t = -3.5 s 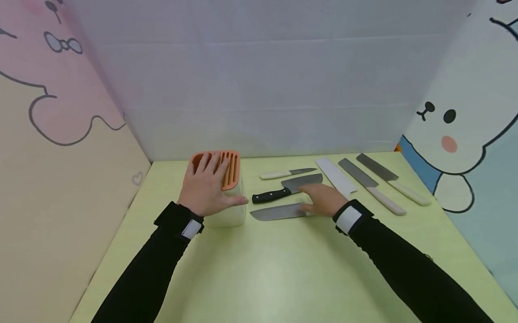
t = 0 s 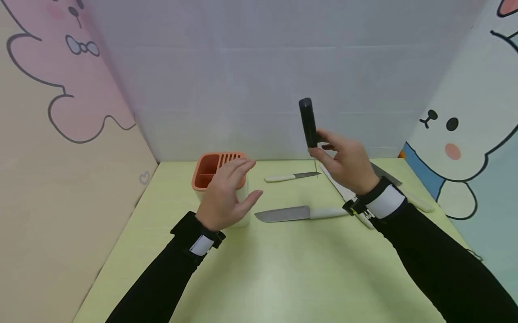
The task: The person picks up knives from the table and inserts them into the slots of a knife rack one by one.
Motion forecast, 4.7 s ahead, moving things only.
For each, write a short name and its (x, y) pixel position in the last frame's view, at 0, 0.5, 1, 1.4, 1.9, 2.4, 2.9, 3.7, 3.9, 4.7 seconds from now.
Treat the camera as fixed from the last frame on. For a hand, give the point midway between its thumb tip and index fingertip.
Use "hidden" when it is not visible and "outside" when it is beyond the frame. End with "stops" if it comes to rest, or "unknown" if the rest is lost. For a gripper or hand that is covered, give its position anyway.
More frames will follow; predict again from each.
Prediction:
black-handled kitchen knife: (312, 144) (285, 161) (272, 166) (213, 122) (189, 112) (193, 117) (198, 122) (214, 138) (215, 140) (216, 144)
left hand: (257, 178) (289, 172) (281, 174) (223, 127) (197, 113) (200, 119) (206, 124) (220, 147) (221, 150) (221, 158)
right hand: (308, 143) (282, 162) (270, 166) (290, 179) (289, 207) (288, 210) (287, 211) stops

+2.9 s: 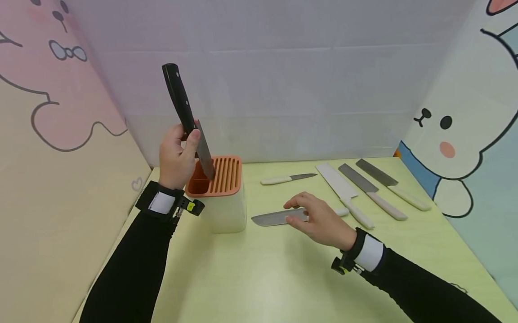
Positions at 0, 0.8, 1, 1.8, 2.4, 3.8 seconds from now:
black-handled kitchen knife: (189, 127) (208, 142) (208, 144) (209, 148) stops
left hand: (198, 128) (214, 151) (214, 154) (215, 162) stops

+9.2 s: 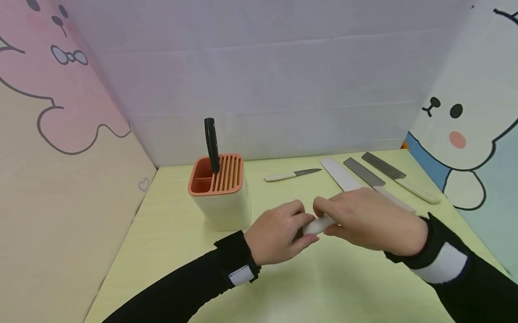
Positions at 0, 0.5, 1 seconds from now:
large white-handled kitchen knife: (306, 230) (308, 226) (297, 219)
left hand: (313, 235) (310, 229) (299, 224)
right hand: (324, 226) (321, 225) (314, 195)

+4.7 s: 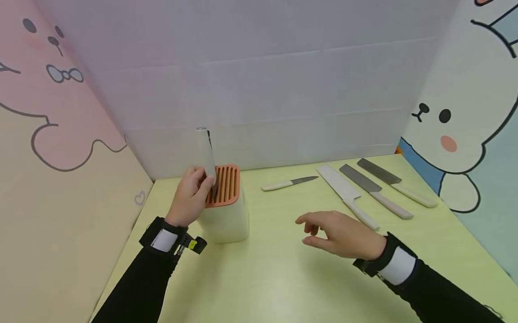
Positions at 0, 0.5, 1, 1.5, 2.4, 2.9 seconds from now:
right hand: (300, 234) (301, 234) (302, 234) (302, 235) (303, 233) (294, 222)

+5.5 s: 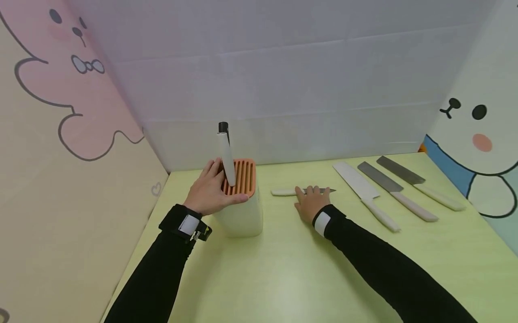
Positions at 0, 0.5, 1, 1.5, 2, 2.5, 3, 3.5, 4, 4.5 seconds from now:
small white-handled paring knife: (302, 191) (298, 205) (303, 213) (302, 215) (300, 209) (299, 189) (293, 155) (261, 144) (240, 148) (231, 158)
right hand: (294, 196) (298, 208) (291, 203) (293, 203) (292, 196) (293, 173) (292, 141) (259, 133) (236, 140) (227, 156)

